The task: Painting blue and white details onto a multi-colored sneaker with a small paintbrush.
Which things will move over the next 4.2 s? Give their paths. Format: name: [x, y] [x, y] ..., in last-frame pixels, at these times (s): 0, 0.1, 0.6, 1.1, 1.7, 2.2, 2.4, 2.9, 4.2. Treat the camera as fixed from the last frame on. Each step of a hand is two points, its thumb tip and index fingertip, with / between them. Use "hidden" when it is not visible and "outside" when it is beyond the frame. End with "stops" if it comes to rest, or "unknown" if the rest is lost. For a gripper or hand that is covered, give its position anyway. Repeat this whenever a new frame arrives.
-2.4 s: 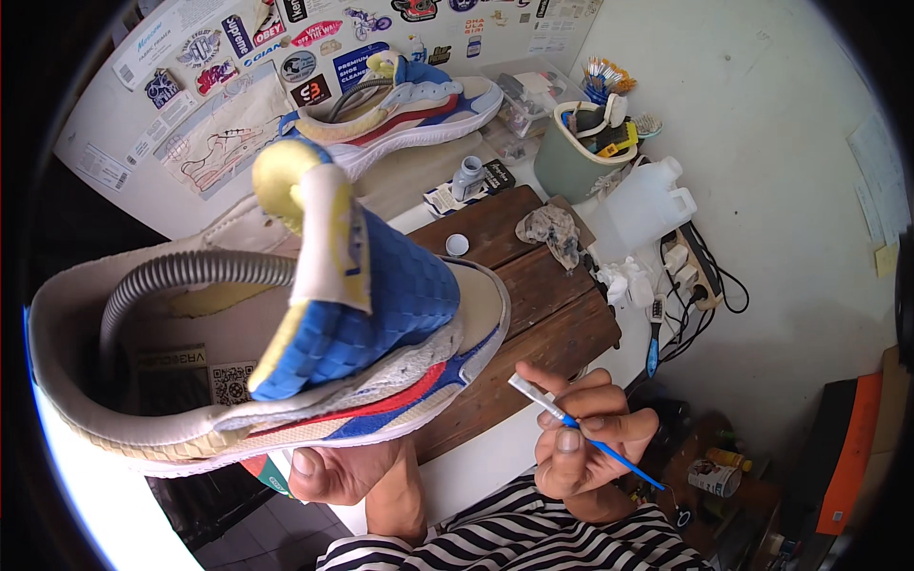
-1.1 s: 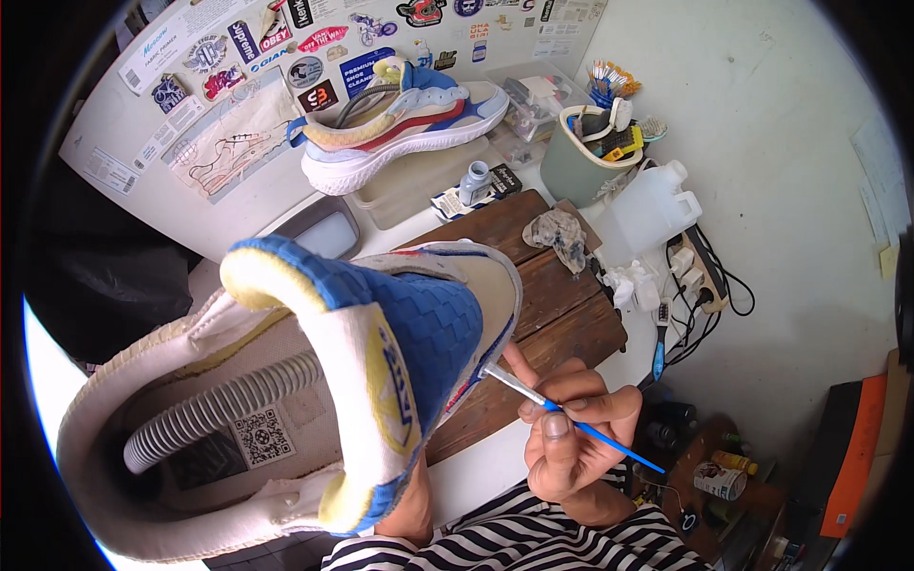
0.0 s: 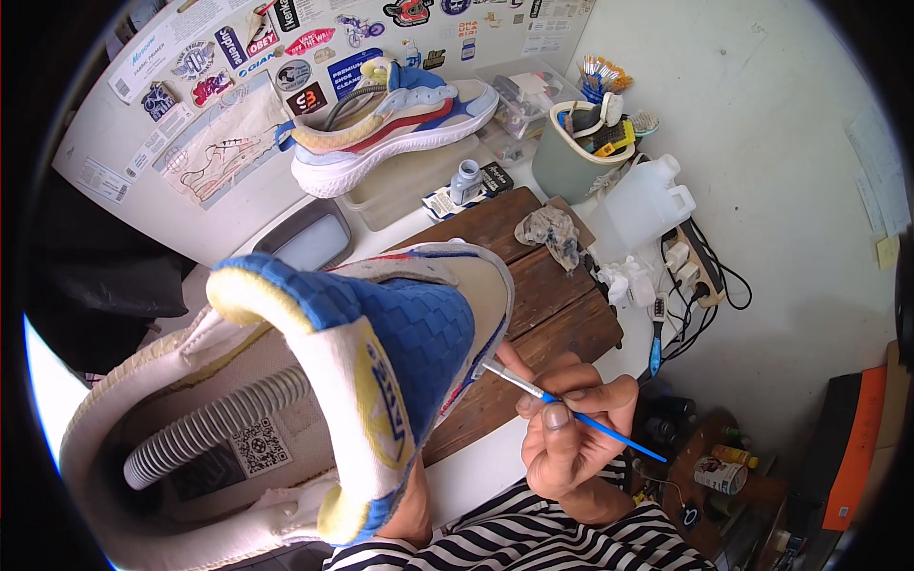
multi-colored Vans sneaker: hidden hidden hidden hidden [302, 387] [301, 388] [300, 386] hidden [291, 299]
small blue paintbrush: [574, 413] [572, 414] [577, 410] [579, 401] [582, 397] [583, 400] [587, 393] [589, 397] [523, 249]
right hand: [548, 404]/[574, 392] [546, 405]/[572, 394] [550, 400]/[577, 389] [558, 391]/[579, 381] [557, 388]/[579, 379] [560, 391]/[583, 382] [559, 384]/[585, 373] [563, 385]/[589, 377] [493, 255]/[497, 248]

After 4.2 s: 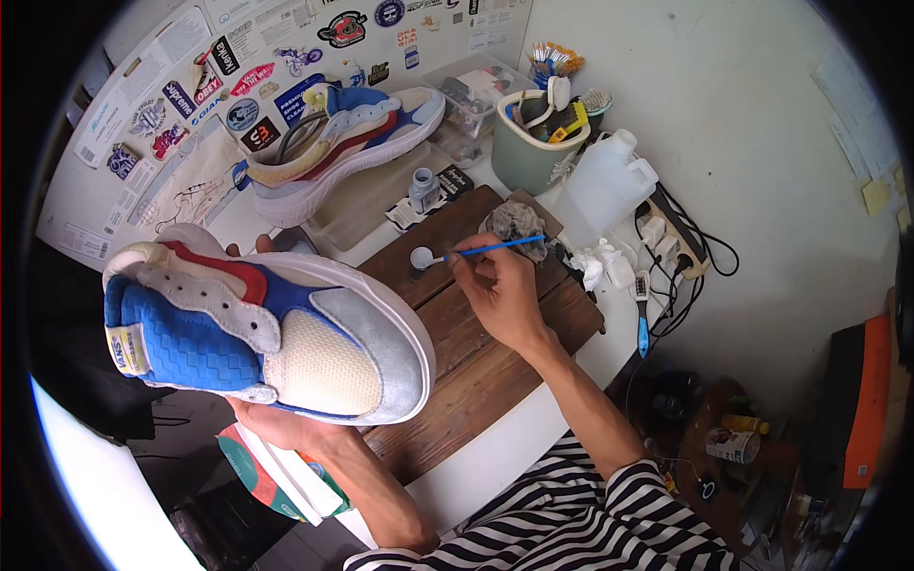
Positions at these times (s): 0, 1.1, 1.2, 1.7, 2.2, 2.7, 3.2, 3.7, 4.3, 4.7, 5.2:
multi-colored Vans sneaker: [264, 331] [263, 325] [260, 340] [259, 396] [259, 398] [264, 398] [268, 400] [269, 399] hidden hidden hidden
small blue paintbrush: [486, 248] [582, 300] [598, 348] [566, 396] [556, 406] [558, 404] [560, 403] [570, 393] [570, 399] [569, 399] [587, 383]
left hand: [210, 362]/[224, 279] [213, 365]/[220, 274] [219, 382]/[216, 286] [201, 459]/[179, 327] [216, 481]/[185, 338] [211, 452]/[210, 326] [206, 462]/[200, 328] [205, 457]/[203, 322] unknown
right hand: [456, 259]/[460, 252] [579, 297]/[574, 290] [598, 346]/[588, 333] [537, 391]/[559, 377] [518, 400]/[545, 385] [522, 396]/[548, 380] [525, 393]/[547, 381] [536, 384]/[563, 372] [525, 389]/[552, 375] [525, 389]/[553, 374] [546, 379]/[573, 364]

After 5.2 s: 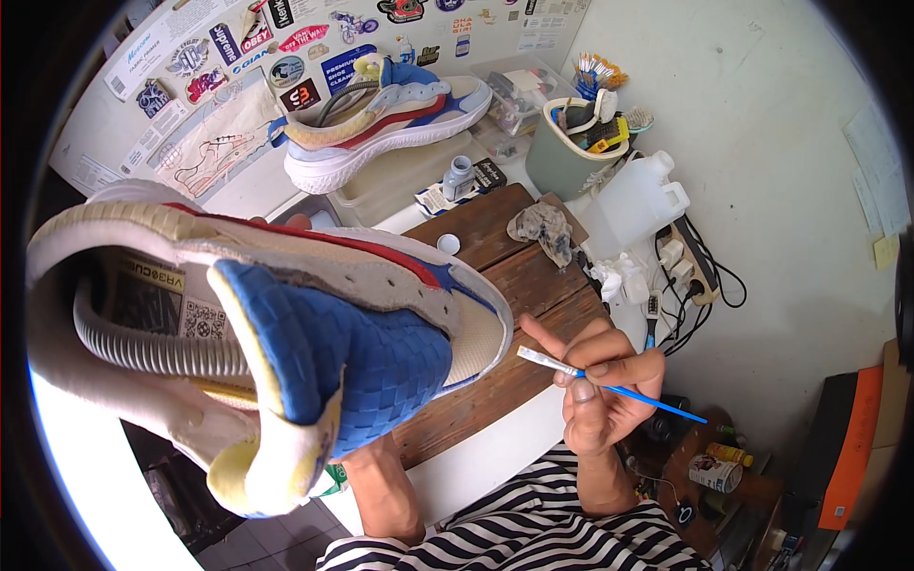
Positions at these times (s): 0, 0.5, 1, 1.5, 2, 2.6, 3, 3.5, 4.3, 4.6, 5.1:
multi-colored Vans sneaker: hidden hidden hidden hidden [249, 303] [253, 300] [281, 292] [303, 295] [307, 311] stops
small blue paintbrush: [611, 387] [598, 395] [601, 395] [604, 393] [569, 245] [495, 235] [616, 320] [630, 387] stops
right hand: [573, 379]/[600, 367] [559, 387]/[581, 375] [564, 386]/[589, 374] [567, 384]/[594, 372] [540, 242]/[544, 233] [470, 251]/[474, 241] [588, 314]/[598, 307] [598, 382]/[619, 370] [593, 380]/[613, 368] stops

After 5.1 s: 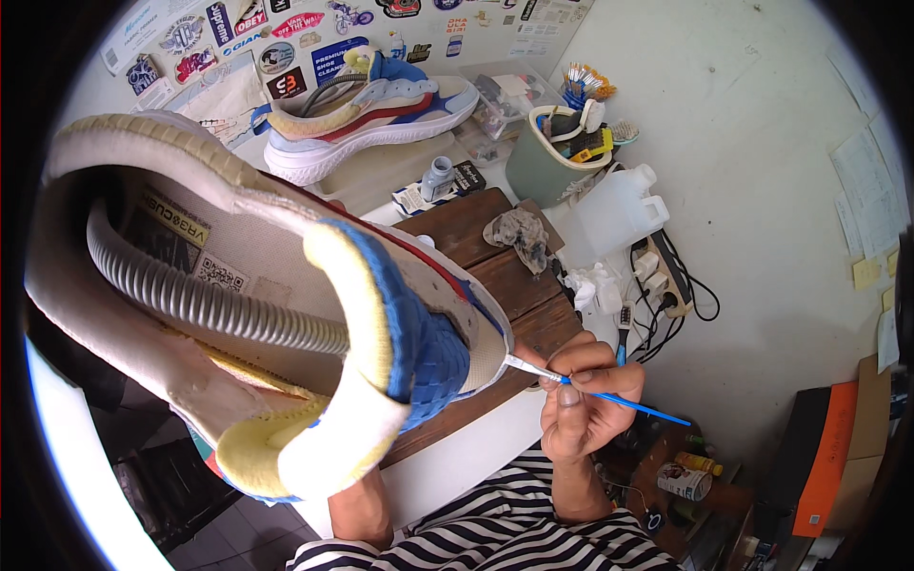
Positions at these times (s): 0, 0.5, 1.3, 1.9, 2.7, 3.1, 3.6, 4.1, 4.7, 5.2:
multi-colored Vans sneaker: [278, 300] [289, 269] [288, 266] [300, 256] [304, 256] [307, 251] [299, 246] [274, 263] [288, 254] [320, 254]
small blue paintbrush: [598, 393] [597, 384] [597, 391] [596, 386] [599, 385] [598, 387] [563, 302] [475, 216] [482, 220] [579, 356]
left hand: [284, 335]/[319, 284] [252, 358]/[282, 307] [239, 367]/[267, 317] [232, 368]/[259, 316] [233, 360]/[253, 314] [229, 355]/[243, 310] [199, 315]/[229, 257] [182, 307]/[208, 254] [188, 306]/[222, 251] [220, 299]/[248, 249]
right hand: [565, 389]/[586, 377] [564, 381]/[584, 370] [559, 394]/[582, 378] [558, 388]/[581, 373] [561, 381]/[580, 371] [557, 387]/[582, 373] [540, 305]/[548, 292] [446, 232]/[454, 231] [450, 237]/[457, 233] [564, 358]/[572, 352]

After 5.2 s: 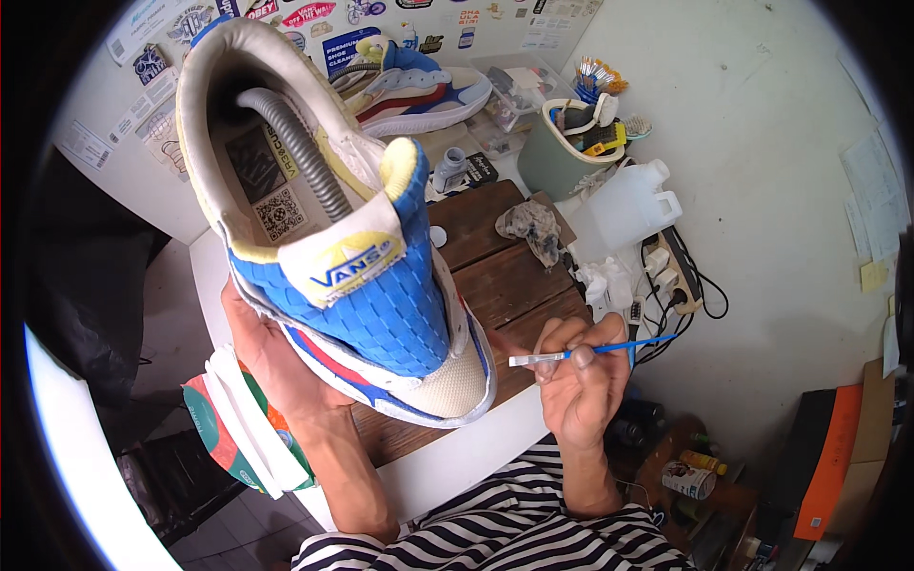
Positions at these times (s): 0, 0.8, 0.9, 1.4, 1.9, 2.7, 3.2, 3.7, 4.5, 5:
small blue paintbrush: [593, 350] [591, 379] [590, 377] [593, 368] [590, 375] [592, 371] stops
left hand: [228, 288]/[258, 238] [218, 315]/[241, 250] [219, 315]/[239, 251] [217, 323]/[245, 257] [219, 335]/[247, 270] [218, 337]/[248, 272] [224, 332]/[247, 281] [265, 312]/[264, 275] [259, 312]/[282, 274] [255, 304]/[289, 272]
right hand: [578, 351]/[586, 345] [561, 378]/[579, 370] [560, 376]/[576, 368] [568, 368]/[583, 357] [568, 377]/[579, 364] [565, 375]/[581, 360] stops

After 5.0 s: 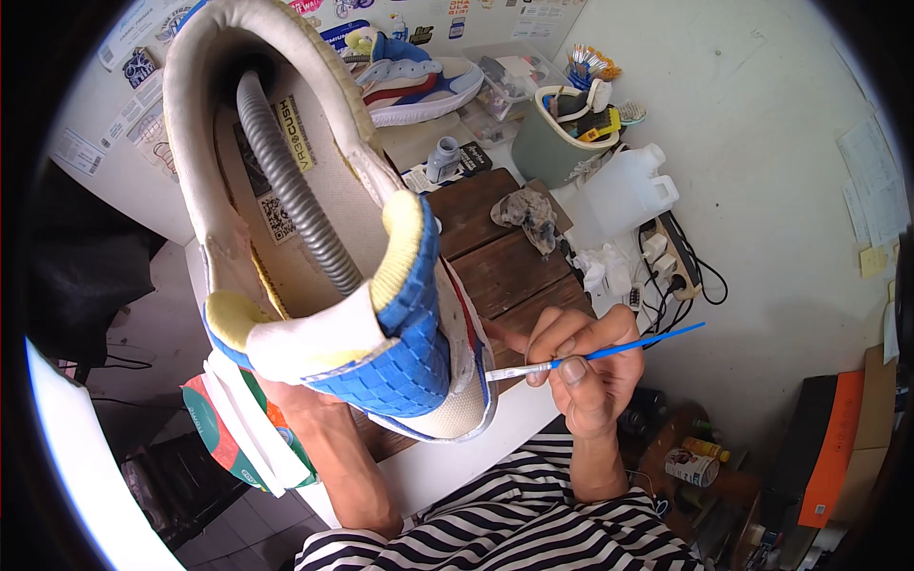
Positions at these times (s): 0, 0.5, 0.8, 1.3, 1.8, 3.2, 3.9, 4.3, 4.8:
multi-colored Vans sneaker: [321, 250] [319, 250] [319, 251] [322, 251] [319, 255] [275, 306] hidden hidden hidden
small blue paintbrush: [596, 355] [595, 354] [596, 357] [597, 353] [599, 351] [624, 379] [641, 356] [605, 353] [603, 363]
left hand: [250, 301]/[283, 268] [244, 316]/[272, 272] [244, 319]/[271, 272] [245, 325]/[271, 276] [251, 326]/[276, 273] [265, 266]/[293, 210] unknown
right hand: [559, 360]/[579, 344] [557, 360]/[578, 344] [561, 359]/[582, 343] [561, 356]/[580, 343] [564, 353]/[582, 340] [578, 378]/[603, 360] [626, 355]/[631, 345] [590, 352]/[597, 345] [580, 359]/[589, 357]

